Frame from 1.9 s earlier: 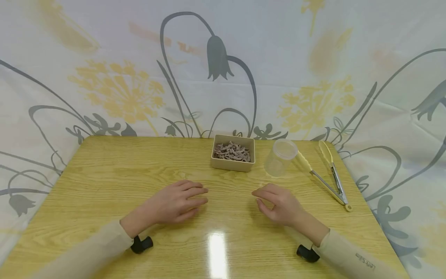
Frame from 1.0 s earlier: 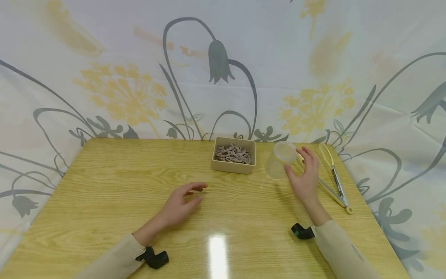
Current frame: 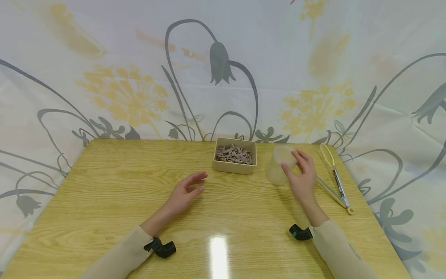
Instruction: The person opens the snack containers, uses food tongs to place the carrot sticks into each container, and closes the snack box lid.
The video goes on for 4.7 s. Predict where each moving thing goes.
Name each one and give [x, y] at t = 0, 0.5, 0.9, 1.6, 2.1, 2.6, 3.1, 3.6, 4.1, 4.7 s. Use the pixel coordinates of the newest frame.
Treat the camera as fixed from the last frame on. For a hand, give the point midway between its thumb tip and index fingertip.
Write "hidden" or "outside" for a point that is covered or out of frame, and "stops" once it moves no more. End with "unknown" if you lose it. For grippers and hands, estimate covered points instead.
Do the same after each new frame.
clear plastic jar: [280, 167] [270, 180] [248, 192] [229, 202] [220, 194] stops
round clear plastic lid: [285, 154] [276, 165] [255, 176] [238, 185] [236, 186] [236, 191] stops
left hand: [207, 179] [213, 183] [222, 186] [231, 193] [225, 192] [225, 194] stops
right hand: [288, 158] [279, 169] [262, 179] [244, 189] [243, 186] [237, 185] [236, 184] [234, 185] [232, 186] [234, 190]

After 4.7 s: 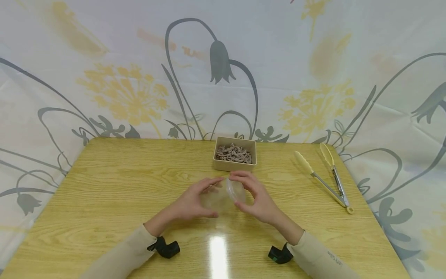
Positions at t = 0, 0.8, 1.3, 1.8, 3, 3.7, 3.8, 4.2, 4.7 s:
round clear plastic lid: [236, 191] [236, 188] [236, 186] [237, 185] [257, 192] [257, 196] stops
left hand: [224, 196] [224, 194] [222, 193] [221, 191] [219, 187] [221, 188] [221, 186] [222, 182] [223, 181]
right hand: [233, 189] [234, 185] [235, 180] [237, 182] [253, 188] [252, 192] [252, 191] [262, 183] [302, 164]

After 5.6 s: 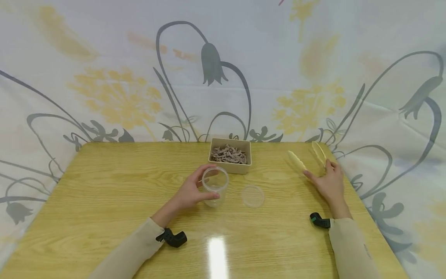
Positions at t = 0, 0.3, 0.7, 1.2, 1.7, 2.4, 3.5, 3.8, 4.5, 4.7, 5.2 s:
yellow-tipped metal tongs: [320, 174] [319, 173] [319, 172] [315, 170] [302, 161] [274, 152] [257, 151] [258, 151] [263, 149] [264, 146] [266, 144]
right hand: [317, 165] [316, 165] [317, 165] [311, 164] [297, 156] [268, 150] [249, 150] [250, 152] [254, 147] [255, 145] [256, 144]

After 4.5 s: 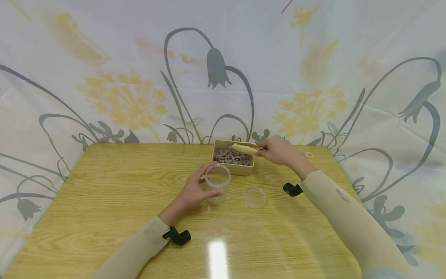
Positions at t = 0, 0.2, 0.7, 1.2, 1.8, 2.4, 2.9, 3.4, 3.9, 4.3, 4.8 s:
yellow-tipped metal tongs: [266, 150] [266, 148] [268, 146] [265, 159] [253, 163] [259, 155] [264, 150] [261, 154] stops
right hand: [256, 149] [257, 147] [258, 146] [254, 160] [241, 165] [249, 155] [256, 149] [253, 154] stops

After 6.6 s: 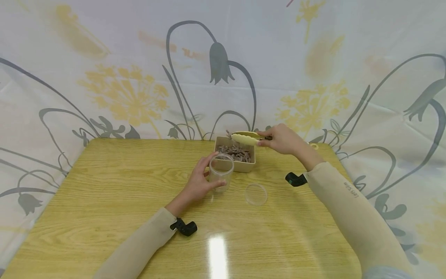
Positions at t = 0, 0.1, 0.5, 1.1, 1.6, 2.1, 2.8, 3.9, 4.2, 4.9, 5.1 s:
yellow-tipped metal tongs: [268, 139] [268, 139] [268, 137] [265, 149] [261, 156] [258, 156] [260, 157] [260, 156] [265, 148] [261, 150] [259, 149]
bunch of purple-brown snack sticks: [231, 136] [230, 133] [227, 130] [221, 145] [216, 154] [214, 154] [217, 156] [220, 185] stops
right hand: [258, 140] [258, 138] [258, 137] [256, 149] [250, 156] [248, 156] [250, 158] [251, 156] [256, 148] [253, 151] [251, 150]

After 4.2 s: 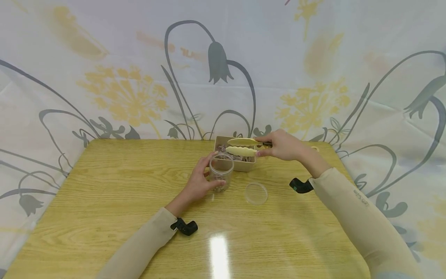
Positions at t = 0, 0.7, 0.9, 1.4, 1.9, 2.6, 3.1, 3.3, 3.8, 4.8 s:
yellow-tipped metal tongs: [265, 147] [261, 149] [259, 148] [258, 147] [258, 149] [261, 145] [267, 141] [270, 140] [274, 140] [264, 151]
bunch of purple-brown snack sticks: hidden hidden hidden hidden [229, 152] [227, 145] [229, 142] [230, 140] [228, 142] [220, 158]
right hand: [256, 147] [253, 150] [251, 150] [252, 149] [256, 152] [255, 147] [259, 142] [261, 139] [264, 141] [253, 154]

